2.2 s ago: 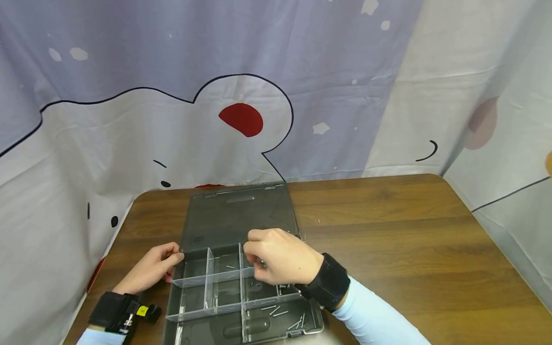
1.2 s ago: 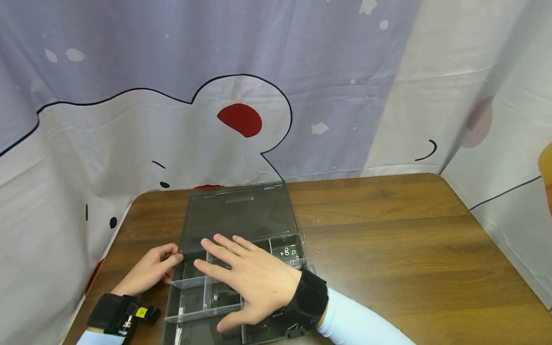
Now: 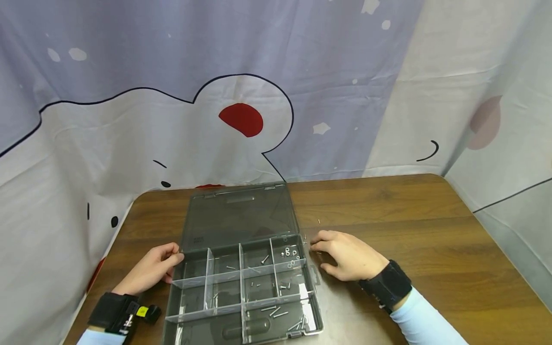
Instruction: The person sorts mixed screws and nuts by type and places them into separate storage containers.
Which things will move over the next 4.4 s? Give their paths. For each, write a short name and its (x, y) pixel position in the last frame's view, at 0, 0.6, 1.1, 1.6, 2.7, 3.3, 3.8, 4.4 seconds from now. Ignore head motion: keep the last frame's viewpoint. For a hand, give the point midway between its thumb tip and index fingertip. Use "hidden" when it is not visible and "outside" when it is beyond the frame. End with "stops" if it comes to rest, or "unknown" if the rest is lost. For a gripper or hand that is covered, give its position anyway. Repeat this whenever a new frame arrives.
right hand: (313, 254) (319, 253) (322, 255) (315, 253) (203, 296) (263, 254) (304, 240) (303, 245)

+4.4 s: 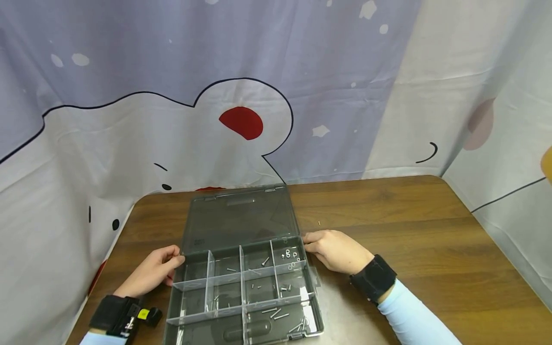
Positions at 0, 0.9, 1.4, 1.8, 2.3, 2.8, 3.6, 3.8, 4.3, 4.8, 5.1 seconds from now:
small silver screw: (307, 246) (315, 247) (315, 249) (313, 249) (314, 248) (291, 252) (209, 284) (207, 286) (217, 291) (226, 296) (226, 296)
right hand: (303, 247) (319, 247) (316, 249) (314, 248) (318, 245) (297, 249) (216, 279) (213, 281) (203, 292) (268, 242) (295, 226)

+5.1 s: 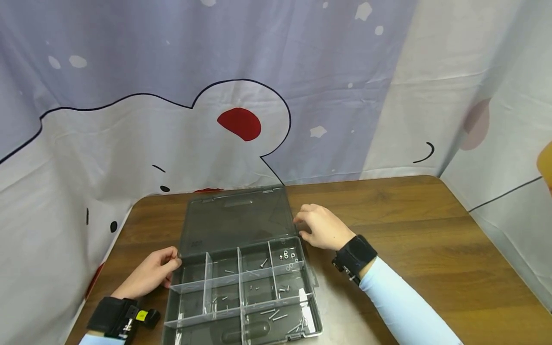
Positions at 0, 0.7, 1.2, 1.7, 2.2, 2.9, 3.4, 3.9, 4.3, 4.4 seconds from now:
small silver screw: (302, 233) (299, 232) (300, 232) (310, 238) (290, 240) (214, 281) (221, 291) (227, 300) stops
right hand: (293, 227) (295, 232) (300, 233) (311, 234) (288, 235) (215, 279) (227, 283) (297, 235) (314, 241) (313, 242)

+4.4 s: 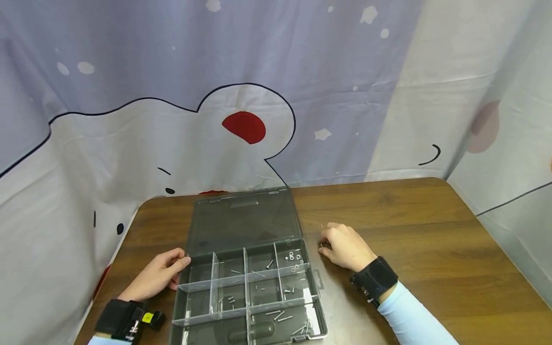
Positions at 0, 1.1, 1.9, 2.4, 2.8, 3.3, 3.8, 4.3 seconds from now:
small silver screw: (321, 245) (321, 247) (321, 252) (315, 254) (270, 262) (217, 286) hidden hidden
right hand: (317, 245) (325, 249) (327, 256) (317, 252) (272, 260) (222, 280) (219, 283) (295, 231)

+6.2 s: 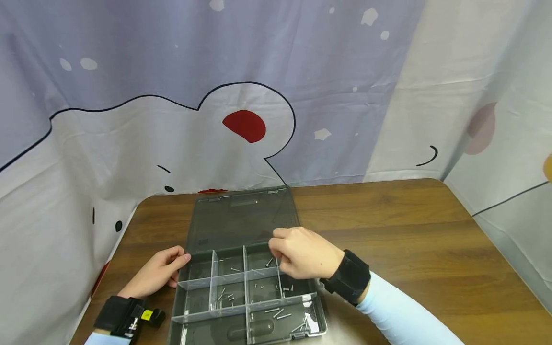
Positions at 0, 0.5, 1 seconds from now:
small silver screw: (275, 255) (219, 283) hidden
right hand: (283, 254) (226, 279) unknown

